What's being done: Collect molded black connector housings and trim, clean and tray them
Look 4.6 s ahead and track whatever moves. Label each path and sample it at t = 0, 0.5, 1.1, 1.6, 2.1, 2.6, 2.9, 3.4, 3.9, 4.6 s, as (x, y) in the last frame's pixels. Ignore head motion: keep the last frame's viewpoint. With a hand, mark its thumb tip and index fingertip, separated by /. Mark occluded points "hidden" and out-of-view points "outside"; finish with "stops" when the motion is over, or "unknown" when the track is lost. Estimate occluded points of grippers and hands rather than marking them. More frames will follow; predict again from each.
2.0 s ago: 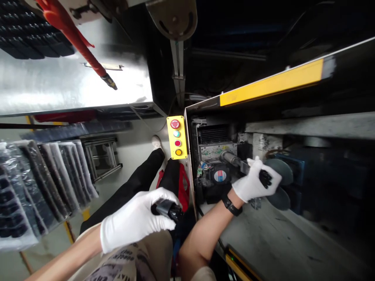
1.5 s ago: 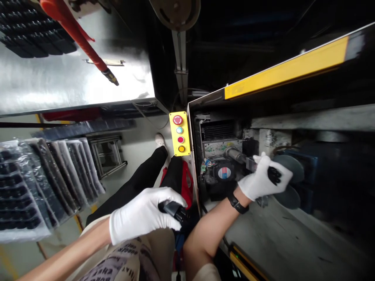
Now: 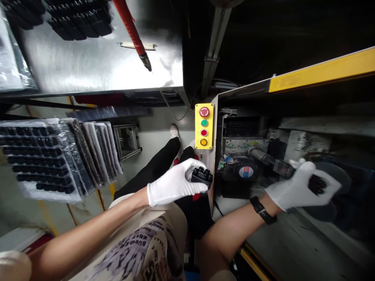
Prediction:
black connector housing: (202, 176) (159, 158) (54, 77) (40, 49) hidden hidden hidden hidden hidden hidden
black connector housing: (317, 185) (240, 154) (48, 60) (45, 49) hidden hidden hidden hidden hidden hidden
black connector housing: hidden hidden hidden hidden hidden (71, 57) (41, 65) (300, 168) (299, 182) (296, 167)
black connector housing: hidden hidden hidden hidden (51, 16) (75, 54) (105, 76) (283, 200) (283, 193) (310, 183)
left hand: (209, 188)/(205, 173) (161, 162)/(169, 156) (60, 79)/(53, 73) (52, 62)/(45, 48) (40, 33)/(42, 25) (73, 59)/(70, 57) (51, 69)/(52, 64) (298, 165)/(303, 169) (291, 179)/(296, 182) (290, 176)/(300, 170)
right hand: (310, 163)/(312, 172) (223, 144)/(233, 143) (44, 58)/(46, 57) (45, 50)/(46, 49) (43, 13)/(53, 17) (75, 56)/(75, 56) (103, 81)/(108, 77) (283, 208)/(288, 208) (283, 196)/(284, 194) (315, 187)/(316, 179)

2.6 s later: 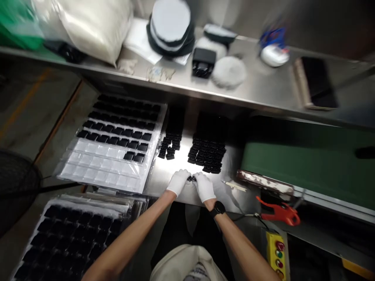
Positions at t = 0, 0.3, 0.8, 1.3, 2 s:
black connector housing: (189, 179) (196, 204) outside outside outside
black connector housing: (195, 179) (238, 223) outside outside outside
left hand: (189, 179)/(190, 180) (202, 208)/(201, 203) outside outside outside
right hand: (196, 181)/(193, 179) (238, 228)/(239, 224) outside outside outside

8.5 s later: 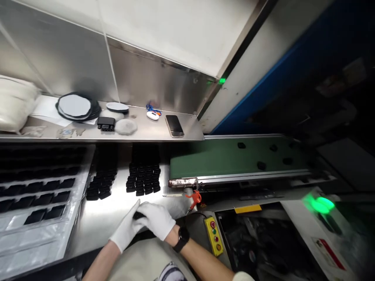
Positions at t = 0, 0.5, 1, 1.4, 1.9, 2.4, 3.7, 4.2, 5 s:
black connector housing: (138, 215) (116, 229) (125, 228) (127, 240) (131, 244) (128, 245) (130, 245) (128, 242) (148, 236)
cream-handled trimming knife: (174, 195) (172, 199) (170, 204) (150, 226) (144, 238) (143, 237) (143, 239) (140, 239) (157, 236)

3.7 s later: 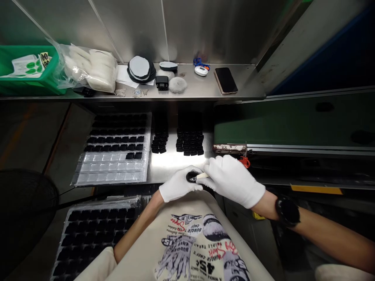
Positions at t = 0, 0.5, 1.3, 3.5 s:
black connector housing: (192, 177) (190, 175) (203, 176) hidden
cream-handled trimming knife: (201, 176) (199, 175) (215, 175) (223, 159)
left hand: (203, 189)/(203, 176) (202, 186)/(201, 176) (213, 187)/(213, 178) (181, 156)/(177, 153)
right hand: (197, 178)/(211, 173) (196, 176)/(208, 171) (211, 176)/(224, 179) (255, 127)/(257, 136)

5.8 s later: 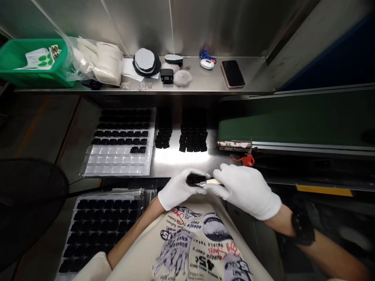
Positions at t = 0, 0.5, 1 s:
cream-handled trimming knife: (210, 182) (204, 185) (203, 181)
right hand: (205, 183)/(221, 181) (197, 188)/(217, 182) (200, 182)/(214, 178)

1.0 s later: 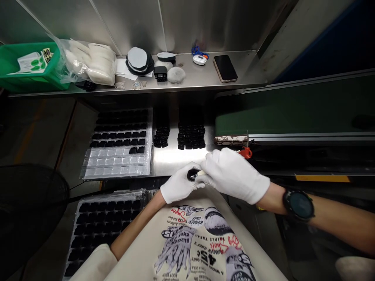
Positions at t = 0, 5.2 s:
cream-handled trimming knife: (201, 173) (213, 159)
left hand: (206, 184)/(203, 174) (195, 157)/(190, 157)
right hand: (198, 174)/(212, 170) (212, 151)/(213, 159)

